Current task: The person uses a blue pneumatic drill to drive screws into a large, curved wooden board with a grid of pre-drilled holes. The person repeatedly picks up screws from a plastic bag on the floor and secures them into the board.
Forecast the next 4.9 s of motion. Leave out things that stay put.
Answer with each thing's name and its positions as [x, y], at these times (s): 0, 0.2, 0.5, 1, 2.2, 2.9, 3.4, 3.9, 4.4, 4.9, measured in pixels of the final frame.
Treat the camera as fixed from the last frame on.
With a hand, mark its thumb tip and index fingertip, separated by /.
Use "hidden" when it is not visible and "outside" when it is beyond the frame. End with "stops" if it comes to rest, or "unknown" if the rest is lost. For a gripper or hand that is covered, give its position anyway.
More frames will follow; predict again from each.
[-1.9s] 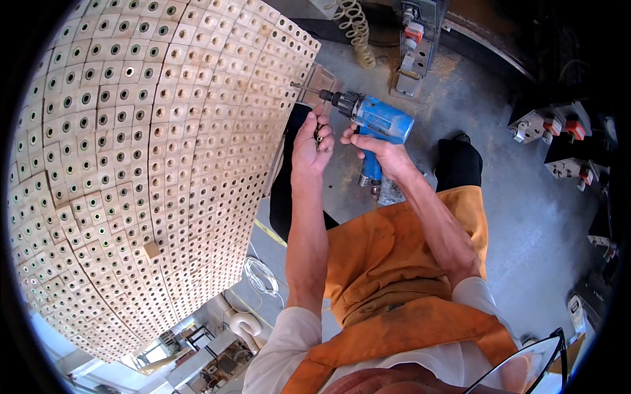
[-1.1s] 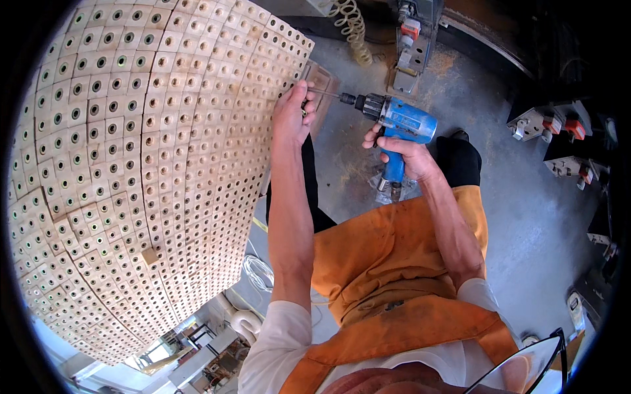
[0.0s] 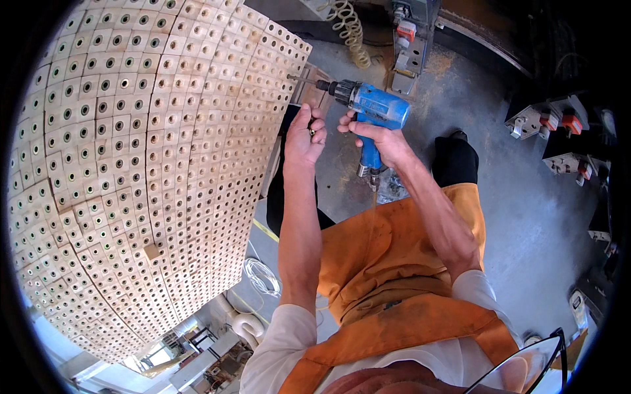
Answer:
blue pneumatic drill: [373, 107] [384, 114] [405, 116] [382, 104] [435, 134] [416, 157] [442, 157] [434, 142] [392, 110] [384, 100]
handful of metal insert screws: [312, 129] [300, 115] [306, 109] [306, 94] [365, 162] [331, 170] [335, 127] [328, 119] [304, 92] [307, 94]
left hand: [304, 105]/[314, 103] [290, 96]/[297, 91] [302, 85]/[310, 86] [294, 73]/[304, 66] [364, 146]/[377, 144] [329, 147]/[338, 146] [328, 101]/[341, 107] [328, 91]/[340, 96] [298, 68]/[308, 64] [300, 74]/[311, 73]
right hand: [352, 125]/[349, 116] [362, 132]/[360, 121] [386, 137]/[380, 126] [361, 120]/[359, 112] [414, 136]/[411, 127] [391, 167]/[390, 152] [422, 171]/[416, 160] [416, 155]/[409, 147] [370, 123]/[366, 114] [361, 114]/[359, 106]

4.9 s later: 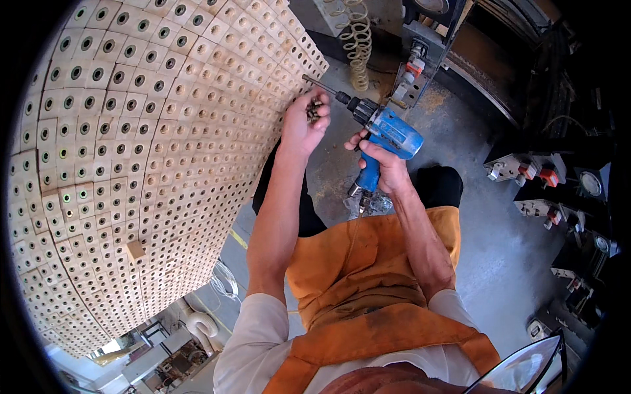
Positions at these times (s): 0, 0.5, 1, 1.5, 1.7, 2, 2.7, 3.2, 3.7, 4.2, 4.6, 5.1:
blue pneumatic drill: [387, 133] [386, 129] [401, 145] [388, 142] [382, 137] [380, 137] [387, 157] [373, 148] [395, 165] [390, 166] [385, 169] [369, 158]
handful of metal insert screws: [314, 110] [312, 129] [302, 122] [310, 111] [308, 117] [310, 131] [302, 123] [305, 138] [294, 141] [292, 141] [298, 134] [298, 131]
left hand: [312, 89]/[322, 91] [312, 111]/[323, 105] [298, 98]/[309, 99] [303, 90]/[313, 87] [309, 98]/[317, 90] [310, 111]/[319, 110] [295, 99]/[310, 102] [304, 119]/[315, 119] [294, 119]/[303, 117] [289, 116]/[303, 125] [294, 108]/[309, 113] [290, 109]/[302, 104]
right hand: [364, 142]/[362, 133] [363, 138]/[360, 129] [378, 159]/[374, 149] [363, 150]/[362, 140] [358, 149]/[357, 139] [355, 147]/[354, 137] [363, 166]/[362, 155] [348, 158]/[348, 147] [373, 175]/[369, 163] [371, 181]/[367, 171] [362, 179]/[360, 167] [347, 168]/[346, 159]

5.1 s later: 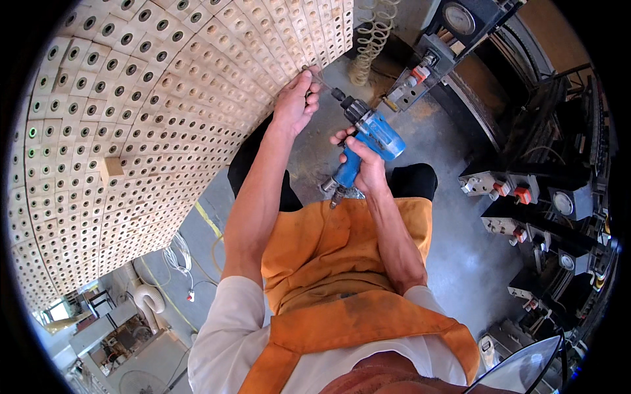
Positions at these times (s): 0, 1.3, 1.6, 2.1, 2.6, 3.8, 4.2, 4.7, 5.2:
blue pneumatic drill: [373, 135] [382, 154] [374, 147] [360, 140] [372, 147] [363, 140] [359, 138] [377, 149] [376, 146]
handful of metal insert screws: [307, 97] [295, 115] [298, 102] [295, 117] [290, 110] [293, 102] [297, 116] [287, 103] [297, 93]
left hand: [306, 74]/[318, 73] [303, 87]/[311, 96] [299, 79]/[311, 79] [295, 99]/[305, 104] [290, 88]/[300, 88] [294, 80]/[305, 77] [299, 95]/[307, 95] [284, 79]/[296, 81] [300, 67]/[312, 71]
right hand: [351, 140]/[350, 131] [361, 162]/[358, 151] [352, 152]/[350, 143] [335, 145]/[334, 138] [348, 154]/[345, 145] [337, 146]/[336, 136] [333, 144]/[332, 134] [352, 159]/[349, 149] [352, 151]/[350, 140]

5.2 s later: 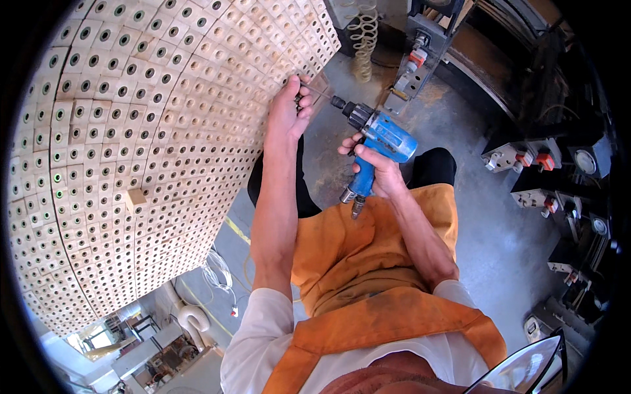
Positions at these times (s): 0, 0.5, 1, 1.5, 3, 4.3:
blue pneumatic drill: [383, 138] [376, 129] [370, 125] [373, 124] [377, 116] [399, 124]
handful of metal insert screws: [298, 101] [302, 100] [303, 144] [300, 139] [307, 135] [313, 85]
left hand: [294, 76]/[307, 78] [299, 80]/[309, 75] [303, 123]/[313, 123] [304, 119]/[313, 115] [304, 116]/[313, 114] [310, 61]/[323, 67]
right hand: [359, 148]/[356, 137] [352, 138]/[350, 129] [345, 136]/[342, 127] [350, 134]/[347, 125] [353, 125]/[350, 118] [375, 135]/[372, 126]

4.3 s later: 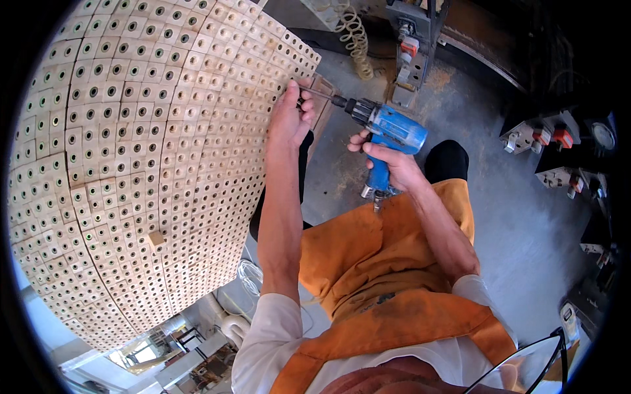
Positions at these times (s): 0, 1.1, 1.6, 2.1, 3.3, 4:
blue pneumatic drill: [390, 129] [370, 112] [400, 123] [380, 106] [403, 116] [380, 104]
handful of metal insert screws: [300, 104] [302, 124] [300, 110] [307, 97] [300, 100] [301, 83]
left hand: [291, 82]/[306, 84] [297, 102]/[308, 99] [296, 85]/[307, 88] [304, 78]/[310, 71] [293, 75]/[306, 76] [293, 67]/[303, 61]
right hand: [367, 146]/[363, 136] [348, 129]/[346, 119] [379, 141]/[374, 130] [357, 120]/[355, 112] [380, 135]/[375, 123] [360, 121]/[357, 110]

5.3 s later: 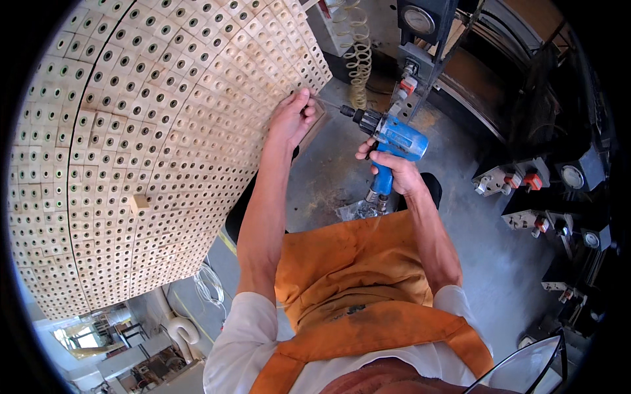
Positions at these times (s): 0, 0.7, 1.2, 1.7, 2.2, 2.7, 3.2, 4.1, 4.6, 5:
blue pneumatic drill: [394, 138] [372, 129] [372, 126] [391, 150] [393, 152] [379, 153] [363, 136] [385, 154] [360, 145] [356, 144]
left hand: [303, 89]/[311, 92] [314, 112]/[322, 107] [311, 128]/[320, 127] [295, 105]/[304, 105] [300, 104]/[311, 109] [296, 92]/[309, 96] [301, 115]/[311, 115] [291, 108]/[303, 112] [287, 103]/[297, 98] [310, 148]/[317, 146]
right hand: [373, 153]/[370, 142] [349, 141]/[348, 131] [350, 139]/[348, 129] [370, 167]/[366, 155] [371, 170]/[367, 157] [355, 164]/[353, 151] [338, 149]/[338, 137] [364, 171]/[360, 159] [336, 158]/[335, 146] [332, 157]/[332, 145]

